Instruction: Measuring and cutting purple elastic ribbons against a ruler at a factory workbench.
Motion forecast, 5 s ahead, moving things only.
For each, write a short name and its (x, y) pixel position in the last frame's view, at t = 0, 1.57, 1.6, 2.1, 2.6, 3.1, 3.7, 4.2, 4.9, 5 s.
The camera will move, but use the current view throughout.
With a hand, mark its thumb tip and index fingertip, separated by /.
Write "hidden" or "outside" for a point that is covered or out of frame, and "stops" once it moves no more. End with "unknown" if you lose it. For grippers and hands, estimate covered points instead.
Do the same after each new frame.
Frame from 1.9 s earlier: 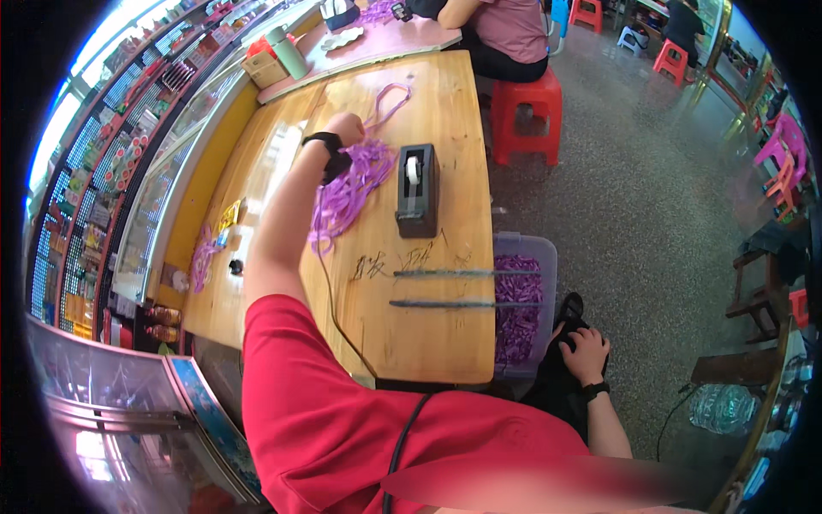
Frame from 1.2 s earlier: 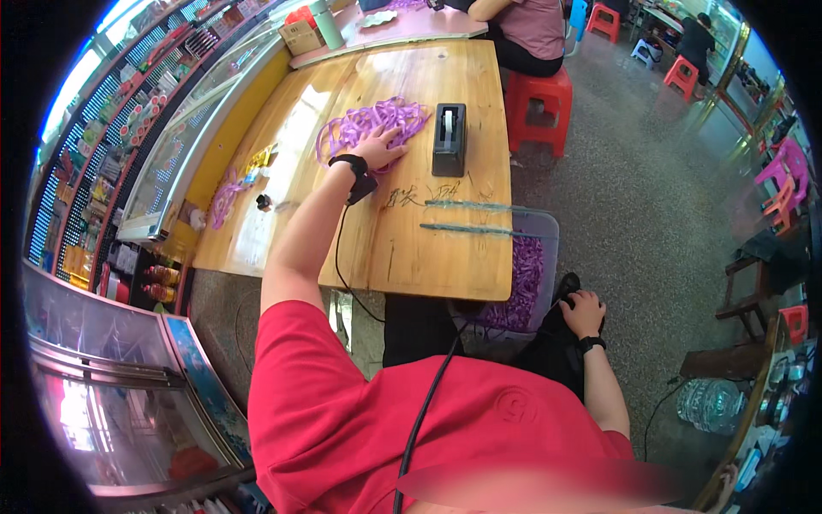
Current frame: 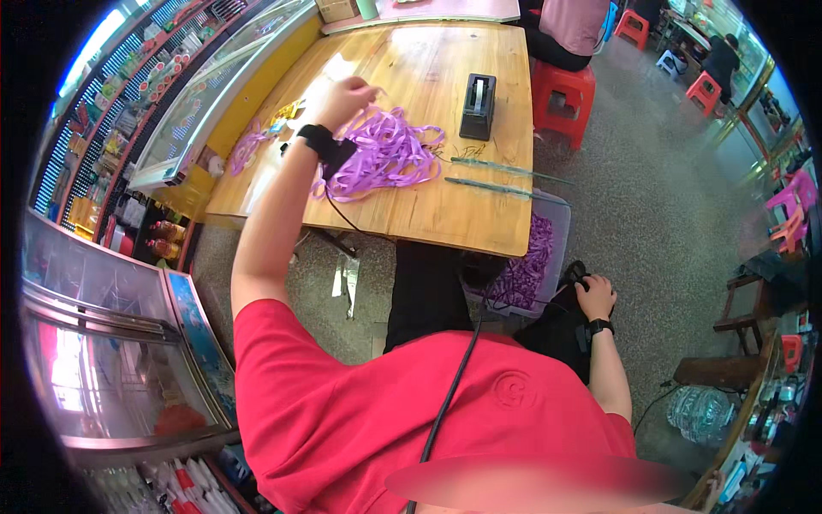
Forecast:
purple ribbon loop: (379, 100) (571, 260) (580, 252) (567, 278) (556, 276) (559, 252) (594, 227) (567, 187) (541, 189) (541, 191)
left hand: (375, 89)/(372, 95) (549, 239)/(544, 249) (547, 237)/(539, 247) (563, 253)/(557, 260) (568, 248)/(567, 256) (579, 234)/(575, 240) (560, 175)/(562, 168) (542, 185)/(541, 182) (536, 178)/(545, 174) (535, 180)/(545, 174)
right hand: (580, 287)/(587, 281) (581, 248)/(574, 227) (587, 248)/(580, 227) (605, 247)/(594, 227) (588, 254)/(587, 221) (580, 236)/(577, 221) (605, 212)/(599, 194) (581, 182)/(573, 169) (532, 192)/(524, 187) (529, 198)/(522, 192)

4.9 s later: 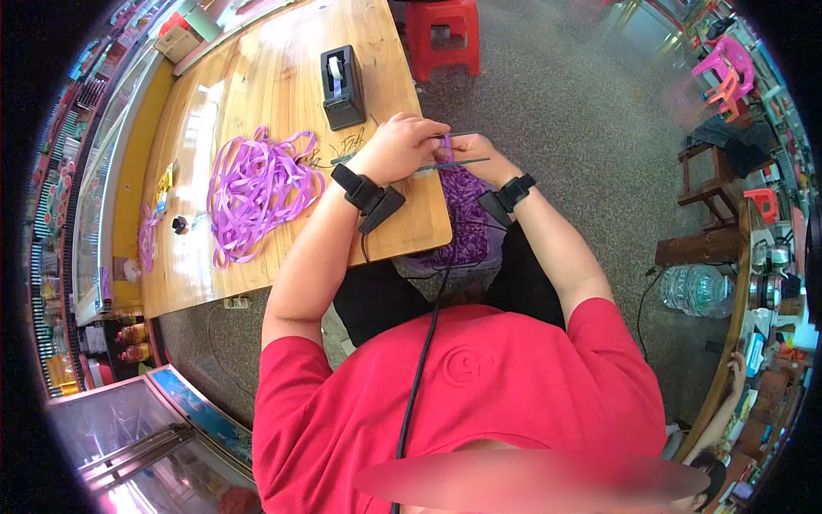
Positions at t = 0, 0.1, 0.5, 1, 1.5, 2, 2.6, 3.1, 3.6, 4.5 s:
purple ribbon loop: (448, 146) (448, 148) (441, 159) (455, 208) (458, 219) stops
left hand: (437, 140)/(446, 130) (437, 142)/(446, 130) (435, 144)/(441, 133) (441, 145)/(438, 134) (440, 154)/(439, 136) (476, 276)/(471, 276) (475, 296)/(471, 300) (466, 277)/(470, 272) (472, 268)/(471, 269) (471, 269)/(468, 269)
right hand: (440, 152)/(429, 149) (439, 159)/(429, 156) (443, 180)/(435, 180) (462, 253)/(459, 254) (473, 270)/(475, 279) (475, 296)/(475, 303) (474, 278)/(473, 289) (473, 292)/(477, 302) (470, 293)/(475, 304) (452, 169)/(442, 170)

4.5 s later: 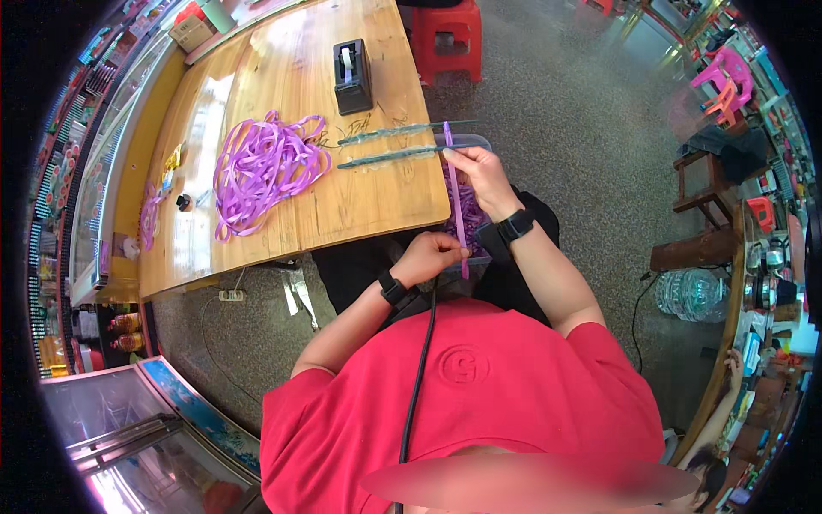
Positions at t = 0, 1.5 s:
purple ribbon loop: (456, 199) (474, 143)
left hand: (466, 254)/(463, 255) (451, 169)/(462, 143)
right hand: (448, 155)/(439, 157) (467, 133)/(457, 124)

